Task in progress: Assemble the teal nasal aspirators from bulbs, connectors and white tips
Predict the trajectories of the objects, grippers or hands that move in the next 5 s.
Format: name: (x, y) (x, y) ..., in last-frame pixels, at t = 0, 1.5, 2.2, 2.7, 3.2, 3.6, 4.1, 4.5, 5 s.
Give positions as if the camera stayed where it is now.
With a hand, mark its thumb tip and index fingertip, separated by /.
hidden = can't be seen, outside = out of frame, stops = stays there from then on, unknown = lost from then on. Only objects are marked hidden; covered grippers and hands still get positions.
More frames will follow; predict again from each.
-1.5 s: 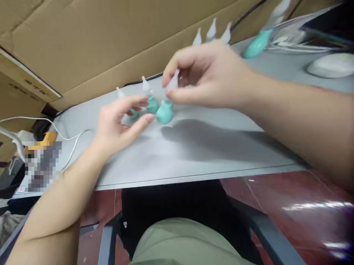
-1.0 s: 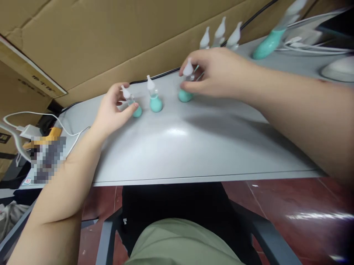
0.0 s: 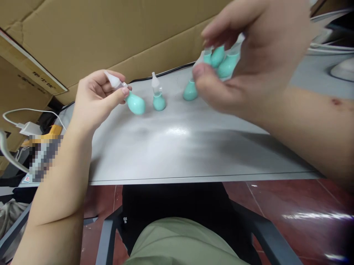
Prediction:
teal bulb: (136, 105) (158, 115) (160, 128) (146, 117) (135, 110) (131, 110) stops
clear plastic connector: (125, 90) (143, 105) (143, 112) (121, 124) (139, 131) (138, 125) (139, 128) (134, 125) (126, 120)
white nozzle tip: (114, 80) (130, 98) (133, 99) (113, 106) (136, 122) (136, 116) (138, 119) (137, 121) (137, 152)
tiny translucent valve cap: hidden (144, 100) (145, 105) (126, 119) hidden hidden hidden hidden (130, 119)
left hand: (136, 93)/(123, 83) (151, 105)/(143, 101) (149, 104)/(141, 109) (133, 118)/(142, 105) (142, 140)/(142, 133) (147, 139)/(141, 124) (154, 138)/(136, 131) (151, 143)/(140, 135) (137, 133)/(131, 122)
right hand: (181, 71)/(184, 47) (150, 127)/(164, 122) (156, 134)/(154, 132) (140, 126)/(148, 127) (134, 118)/(130, 103) (139, 122)/(134, 117) (138, 123)/(140, 129) (136, 126)/(142, 126) (144, 153)/(136, 153)

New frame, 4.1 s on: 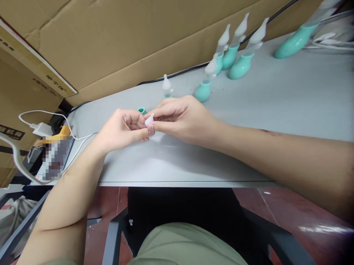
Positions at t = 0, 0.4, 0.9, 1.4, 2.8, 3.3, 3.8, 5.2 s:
clear plastic connector: (149, 130) (144, 127) (137, 122) (143, 118) (145, 117) (146, 120) (144, 118) (139, 132)
white nozzle tip: (149, 121) (148, 123) (147, 155) stops
tiny translucent valve cap: hidden hidden (138, 122) (144, 119) (146, 120) (146, 122) (147, 120) (154, 133)
left hand: (164, 141)/(146, 133) (162, 145)/(150, 137) (148, 136)/(141, 124) (157, 131)/(147, 118) (160, 134)/(147, 118) (157, 135)/(148, 119) (159, 133)/(146, 118) (141, 140)/(140, 133)
right hand: (149, 125)/(151, 131) (147, 128)/(153, 129) (153, 155)/(145, 155) (141, 121)/(149, 120) (149, 119)/(154, 123) (146, 122)/(156, 124) (141, 125)/(154, 120) (160, 128)/(156, 134)

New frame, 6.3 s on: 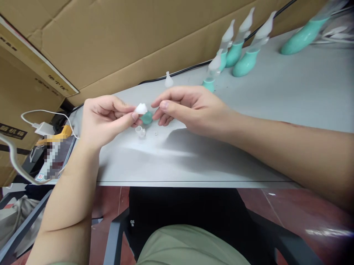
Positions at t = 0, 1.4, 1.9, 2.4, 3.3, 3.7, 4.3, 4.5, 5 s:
white nozzle tip: (141, 109) (148, 111) (149, 112) (150, 112) (151, 115) (153, 117) (149, 118) (146, 121) (138, 145)
tiny clear insert: hidden hidden hidden hidden hidden hidden (156, 120) (155, 123) (155, 146)
left hand: (147, 115)/(134, 116) (153, 122)/(153, 104) (157, 120)/(153, 107) (156, 121)/(154, 108) (161, 126)/(156, 110) (157, 127)/(160, 110) (151, 126)/(158, 115) (144, 129)/(151, 123) (130, 147)/(138, 149)
right hand: (148, 107)/(151, 110) (152, 115)/(147, 115) (149, 115)/(156, 116) (141, 118)/(154, 113) (142, 122)/(158, 114) (142, 126)/(161, 116) (141, 126)/(157, 118) (151, 128)/(155, 122) (157, 146)/(157, 150)

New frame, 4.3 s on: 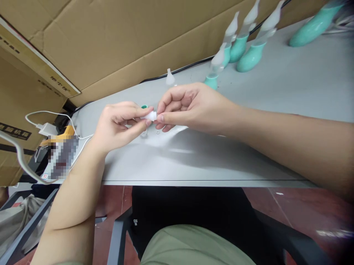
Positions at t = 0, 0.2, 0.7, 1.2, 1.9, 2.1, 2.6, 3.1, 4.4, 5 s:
white nozzle tip: (150, 116) (147, 119) (140, 144) (142, 148) stops
teal bulb: hidden hidden (173, 102) (173, 102) (173, 102) (173, 102) (165, 105) (153, 114) (167, 102) (168, 111)
clear plastic connector: hidden (172, 88) (172, 88) (172, 88) (172, 88) (172, 88) (172, 85) (166, 99) (196, 87) (201, 73)
white nozzle tip: (170, 78) (170, 78) (170, 78) (170, 78) (170, 78) (170, 78) (175, 67) (178, 84) (186, 83) (187, 71)
tiny clear insert: (157, 117) (157, 121) (157, 145) stops
left hand: (153, 125)/(160, 113) (146, 128)/(153, 121) (132, 146)/(140, 148) (143, 149)/(141, 137) (124, 83)/(125, 100) (135, 89)/(128, 102) (152, 112)/(147, 101) (167, 126)/(160, 116) (155, 116)/(145, 97) (154, 106)/(149, 90)
right hand: (143, 124)/(159, 116) (153, 127)/(156, 120) (159, 145)/(159, 149) (157, 143)/(155, 140) (163, 88)/(187, 77) (167, 96)/(170, 74) (147, 102)/(169, 94) (145, 103)/(164, 110) (165, 103)/(175, 100) (168, 88)/(188, 85)

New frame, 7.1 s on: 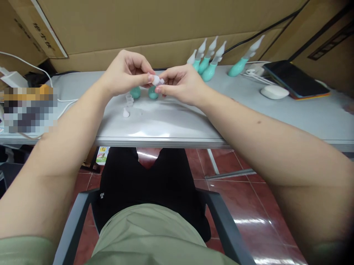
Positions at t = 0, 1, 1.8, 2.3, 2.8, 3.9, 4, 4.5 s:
clear plastic connector: (161, 82) (159, 93) (157, 100) (159, 95) (158, 83) (156, 86) (157, 85) (157, 82)
white nozzle tip: (155, 79) (152, 96) (153, 111) stops
left hand: (156, 84)/(149, 80) (152, 102)/(149, 95) (153, 115)/(151, 111) (155, 97)/(157, 93) (169, 85)/(152, 81) (155, 92)/(159, 85) (156, 91)/(158, 83) (166, 89)/(152, 82)
right hand: (151, 93)/(154, 85) (150, 103)/(159, 95) (152, 109)/(157, 103) (151, 104)/(158, 100) (145, 85)/(161, 84) (148, 86)/(162, 90) (148, 85)/(162, 88) (149, 80)/(162, 84)

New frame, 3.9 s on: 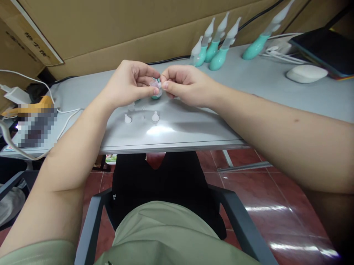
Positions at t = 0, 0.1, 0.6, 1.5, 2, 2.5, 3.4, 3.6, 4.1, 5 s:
clear plastic connector: (157, 86) (157, 85) (157, 82) (159, 87) (157, 86) (157, 86) (156, 103) stops
white nozzle tip: (155, 117) (155, 117) (155, 117) (155, 117) (155, 117) (155, 117) (155, 117) (155, 117) (158, 116) (159, 78)
left hand: (156, 94)/(160, 84) (157, 92)/(159, 83) (168, 89)/(152, 82) (158, 93)/(156, 83) (157, 93)/(155, 83) (165, 95)/(157, 84) (153, 108)/(157, 97) (159, 103)/(159, 97) (155, 117)/(155, 118) (171, 82)/(159, 75)
right hand: (148, 88)/(164, 90) (148, 86)/(164, 87) (148, 82)/(163, 83) (152, 85)/(168, 88) (150, 86)/(164, 85) (155, 88)/(166, 84) (167, 105)/(170, 102) (163, 98)/(170, 96) (158, 91)/(169, 89) (157, 78)/(161, 76)

